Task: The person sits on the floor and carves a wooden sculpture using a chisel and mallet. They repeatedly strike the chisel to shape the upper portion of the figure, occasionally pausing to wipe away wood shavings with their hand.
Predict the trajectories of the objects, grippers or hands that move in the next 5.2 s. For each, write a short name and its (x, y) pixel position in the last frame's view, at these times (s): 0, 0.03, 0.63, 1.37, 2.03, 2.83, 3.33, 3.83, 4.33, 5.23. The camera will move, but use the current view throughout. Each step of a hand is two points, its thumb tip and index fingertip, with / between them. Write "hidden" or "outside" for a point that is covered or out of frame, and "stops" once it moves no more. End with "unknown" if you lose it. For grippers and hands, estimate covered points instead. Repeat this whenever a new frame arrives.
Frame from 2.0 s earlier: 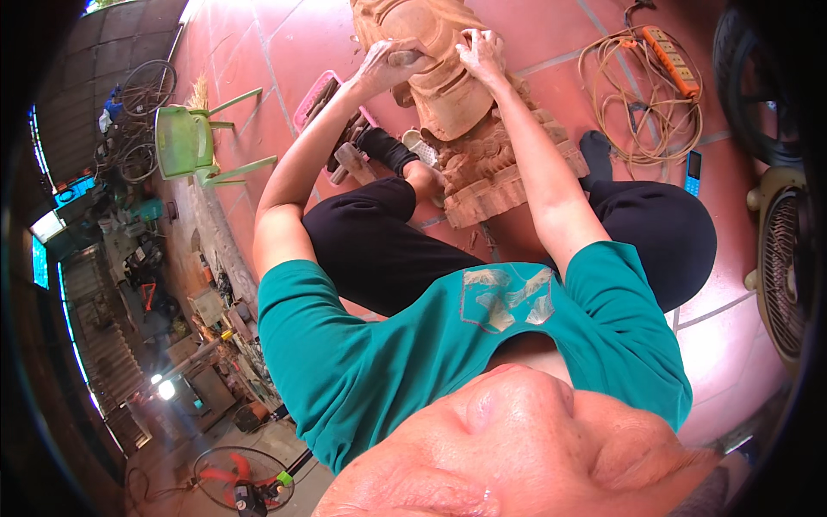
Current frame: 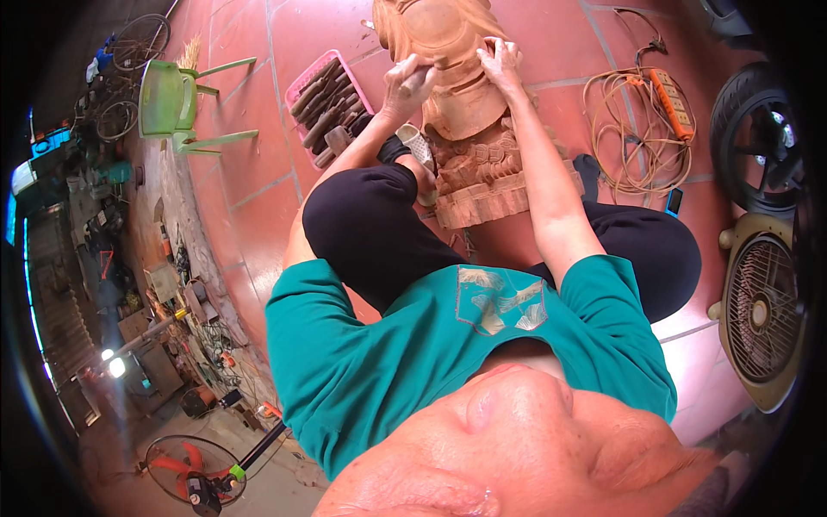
wood carving chisel: (424, 67) (425, 68) (411, 64) (414, 54) (422, 66) (401, 60) (400, 65) (405, 65) (393, 65) (389, 63)
left hand: (433, 68)/(432, 64) (434, 69)/(432, 65) (420, 66)/(419, 63) (425, 58)/(423, 55) (428, 66)/(427, 62) (416, 65)/(416, 62) (416, 66)/(416, 63) (418, 66)/(419, 65) (411, 62)/(412, 61) (405, 56)/(403, 56)

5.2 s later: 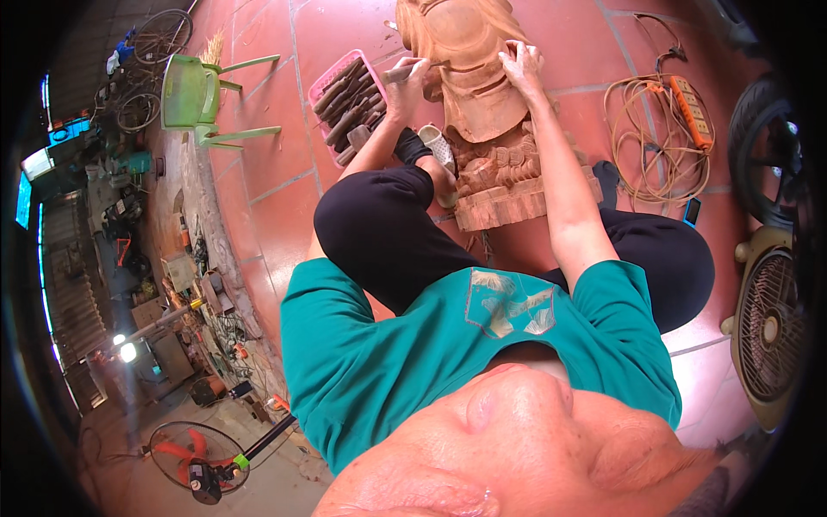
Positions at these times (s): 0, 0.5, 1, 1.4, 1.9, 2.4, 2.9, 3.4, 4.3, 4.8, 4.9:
wood carving chisel: (411, 69) (405, 54) (397, 19) (400, 31) (407, 44) (402, 23) (417, 50) (411, 35) (422, 53) stops
left hand: (427, 62)/(425, 62) (415, 45)/(416, 46) (407, 10)/(406, 11) (408, 30)/(407, 26) (412, 39)/(413, 36) (410, 22)/(407, 18) (426, 51)/(422, 47) (419, 35)/(419, 33) (429, 53)/(429, 48) (423, 48)/(423, 43) (422, 50)/(423, 45)

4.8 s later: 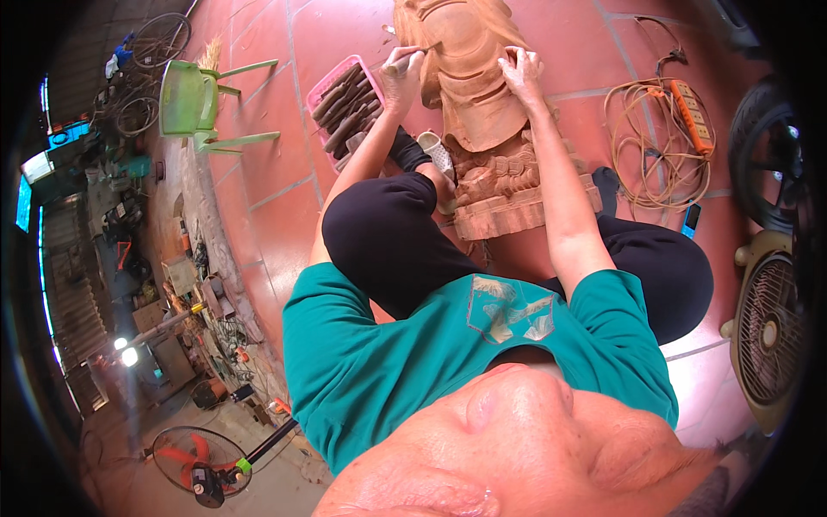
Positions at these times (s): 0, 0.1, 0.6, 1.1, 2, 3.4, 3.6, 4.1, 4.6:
wood carving chisel: (413, 53) (417, 55) (415, 54) (422, 57) (421, 56) (431, 52) (439, 56) (437, 56) (425, 49)
left hand: (418, 54)/(418, 50) (418, 57)/(418, 52) (419, 55)/(419, 51) (433, 57)/(432, 52) (435, 54)/(431, 49) (445, 50)/(440, 44) (452, 57)/(446, 51) (449, 54)/(442, 50) (446, 48)/(439, 45)

